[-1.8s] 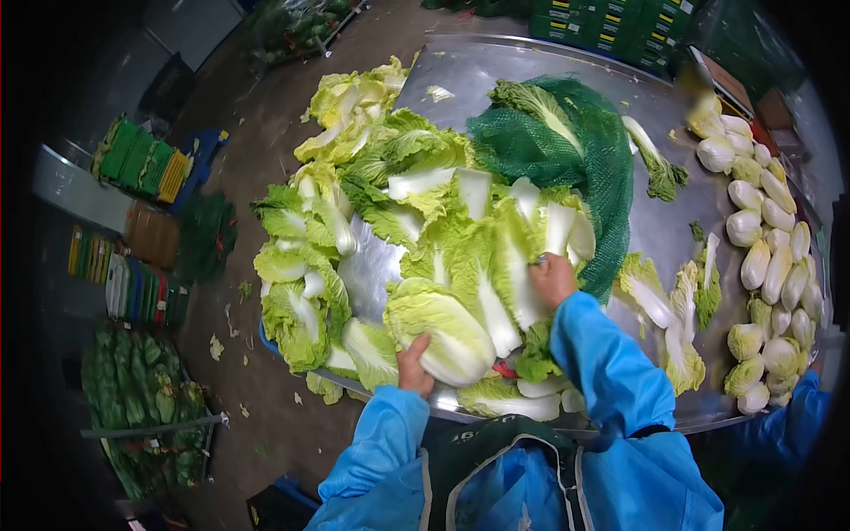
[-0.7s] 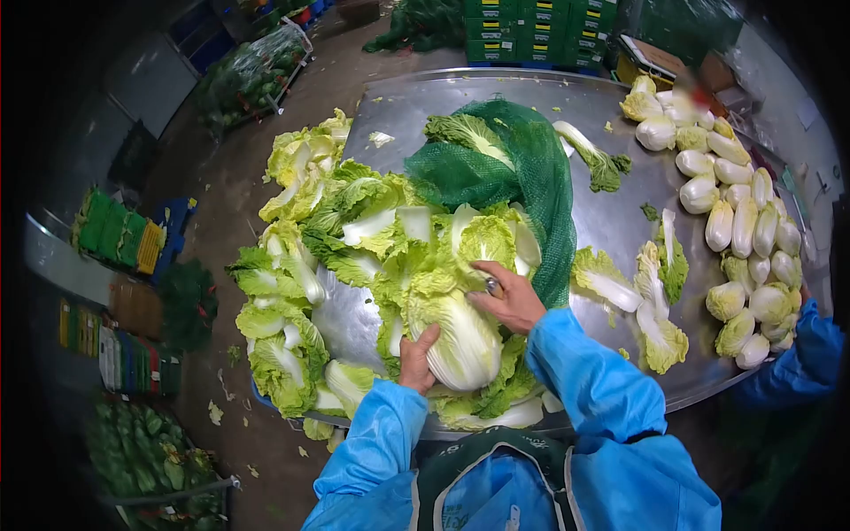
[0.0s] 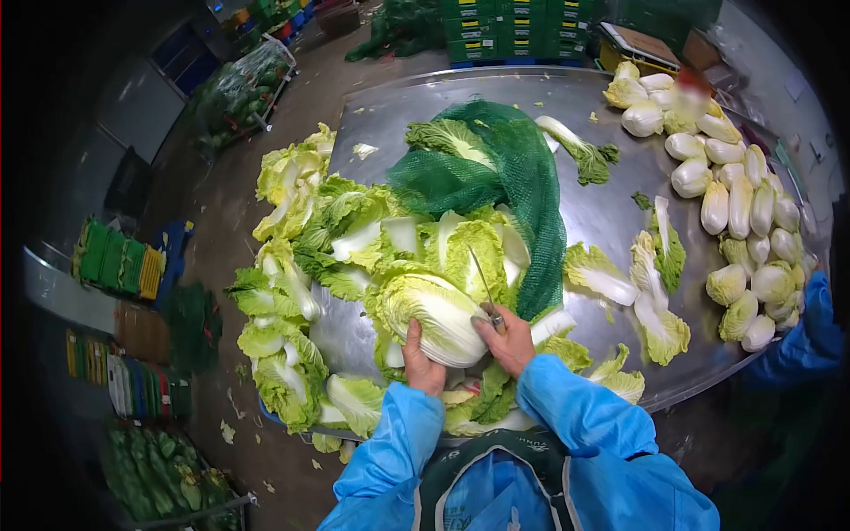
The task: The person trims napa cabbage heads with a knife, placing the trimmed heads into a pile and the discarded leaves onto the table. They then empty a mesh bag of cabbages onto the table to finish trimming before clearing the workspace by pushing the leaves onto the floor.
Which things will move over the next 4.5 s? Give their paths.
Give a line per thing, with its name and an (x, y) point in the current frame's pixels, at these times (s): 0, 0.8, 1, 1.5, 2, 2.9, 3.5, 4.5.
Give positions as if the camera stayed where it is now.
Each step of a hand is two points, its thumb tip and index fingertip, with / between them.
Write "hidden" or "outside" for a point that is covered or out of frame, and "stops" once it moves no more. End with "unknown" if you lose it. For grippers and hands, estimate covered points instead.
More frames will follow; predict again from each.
pale napa cabbage head: (433, 316) (419, 318) (442, 309) (429, 296) (389, 310) (753, 261) stops
curved knife with wooden handle: (490, 303) (562, 241) (486, 295) (485, 298) (549, 297) (770, 296) (756, 282) (514, 122)
green mesh bag: (498, 179) (498, 179) (498, 179) (498, 179) (498, 179) (498, 179) (498, 179) (479, 170)
heap of loose cabbage leaves: (405, 250) (405, 250) (405, 250) (405, 250) (405, 250) (405, 250) (435, 276) (348, 294)
curled yellow-green cabbage leaf: hidden (526, 224) (572, 223) stops
pale green cabbage leaf: hidden hidden hidden hidden (524, 306) (586, 287) (539, 311) hidden
left hand: (418, 321)/(423, 309) (403, 300)/(430, 281) (412, 299)/(436, 275) (416, 332)/(431, 306) (377, 329)/(404, 304) (661, 310)/(657, 287) (557, 364)/(557, 333) (379, 146)/(379, 150)
right hand: (475, 323)/(484, 307) (545, 253)/(556, 237) (482, 318)/(479, 329) (459, 323)/(474, 297) (527, 310)/(552, 290) (757, 298)/(752, 293) (742, 280)/(743, 276) (503, 140)/(504, 141)

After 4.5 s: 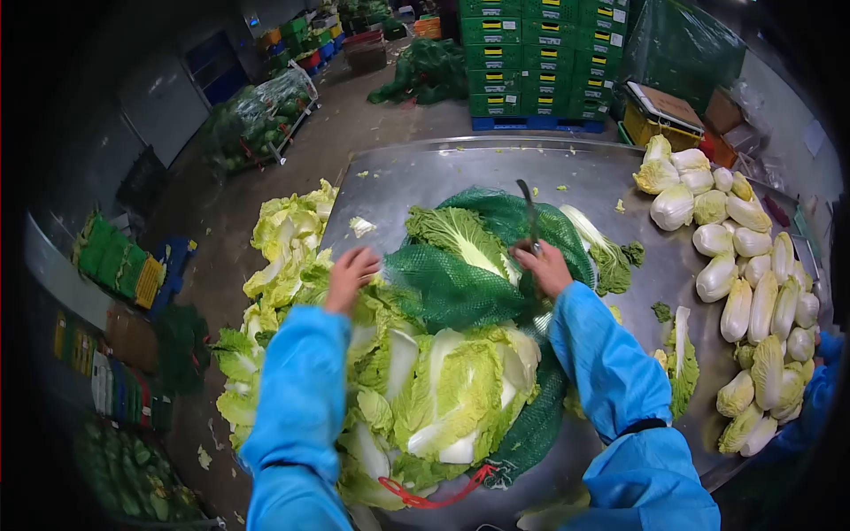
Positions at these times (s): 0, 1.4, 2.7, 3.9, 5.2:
leafy green napa cabbage head: (465, 246) (523, 472) (578, 477) (559, 501) outside
curved knife with wooden handle: (533, 228) (617, 430) (621, 474) (594, 458) (558, 526)
green mesh bag: (485, 279) (525, 325) (480, 263) stops
left hand: (367, 249)/(369, 248) (495, 448)/(485, 419) (572, 512)/(581, 465) outside/(531, 492) outside/(474, 517)
right hand: (517, 252)/(518, 249) (598, 453)/(589, 436) (622, 484)/(629, 475) (606, 489)/(594, 443) outside/(543, 522)

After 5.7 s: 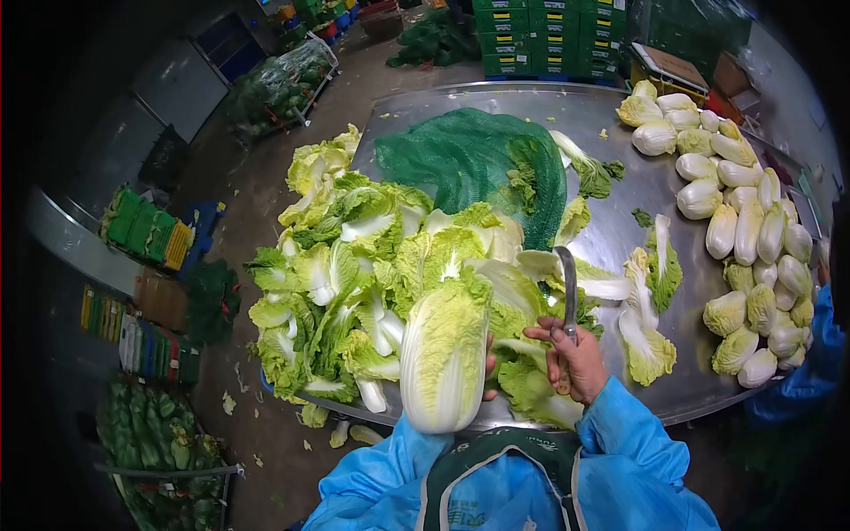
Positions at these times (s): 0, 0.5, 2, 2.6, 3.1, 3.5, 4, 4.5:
leafy green napa cabbage head: (444, 356) (547, 296) (792, 321) (784, 332) hidden hidden hidden hidden
curved knife with wooden handle: (570, 312) (615, 322) (794, 357) (786, 362) (588, 202) (482, 193) (331, 194) (202, 116)
green mesh bag: (471, 162) (471, 162) (471, 162) (471, 162) (471, 162) (440, 166) (312, 212) (233, 166)
heap of loose cabbage leaves: (392, 279) (392, 279) (392, 279) (423, 294) (386, 286) (356, 288) (295, 272) (319, 293)
left hand: (424, 343)/(470, 328) (520, 302)/(552, 290) (638, 306)/(636, 288) (575, 391)/(585, 354) (452, 404)/(462, 373) (382, 361)/(384, 333) (282, 360)/(281, 336) (216, 183)/(211, 172)
right hand: (554, 329)/(543, 324) (582, 356)/(582, 324) (793, 340)/(792, 346) (778, 353)/(776, 352) (575, 215)/(578, 218) (488, 218)/(491, 206) (338, 213)/(345, 212) (216, 125)/(237, 124)

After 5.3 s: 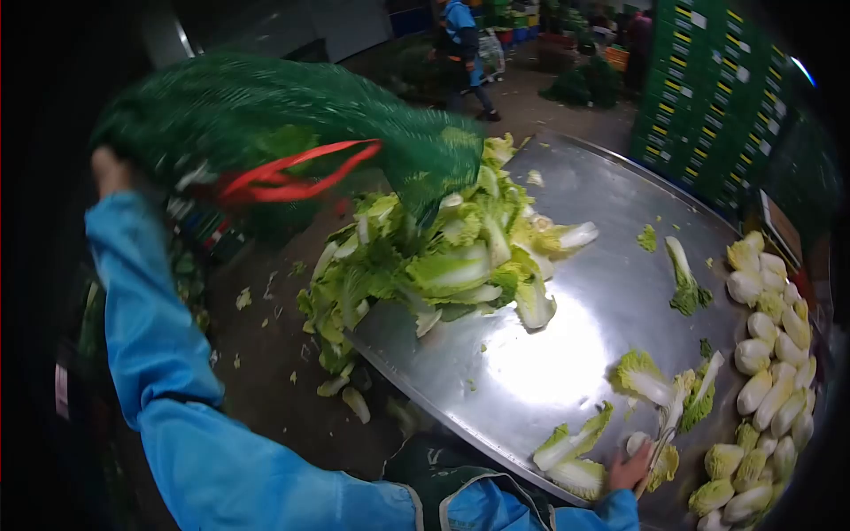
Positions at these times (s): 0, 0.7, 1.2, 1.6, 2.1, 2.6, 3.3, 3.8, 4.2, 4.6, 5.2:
curved knife with wooden handle: (656, 454) hidden hidden hidden (421, 315) (421, 315) (421, 315) (421, 315) (421, 315) (421, 315) (451, 335)
green mesh bag: (286, 133) (235, 427) (209, 398) (209, 295) (222, 204) (277, 150) hidden hidden hidden hidden hidden
heap of loose cabbage leaves: (432, 259) (394, 260) (336, 268) (321, 228) (343, 208) (348, 183) (406, 272) (394, 298) (391, 266) (413, 276) (421, 261)
left hand: (97, 133)/(113, 116) (170, 464)/(167, 457) (184, 396)/(182, 395) (188, 284)/(190, 279) (200, 175)/(199, 175) (347, 180)/(360, 181) (349, 247)/(376, 243) (376, 292)/(388, 293) (385, 237)/(405, 239) (409, 266)/(429, 269) (398, 243)/(411, 250)
right hand: (616, 458)/(647, 440) (511, 243)/(534, 234) (390, 264)/(410, 246) (382, 269)/(399, 246) (376, 266)/(395, 273) (400, 217)/(426, 245) (355, 276)/(368, 288) (377, 314)/(382, 324) (353, 309)/(360, 325) (386, 302)/(393, 319) (456, 328)/(455, 340)

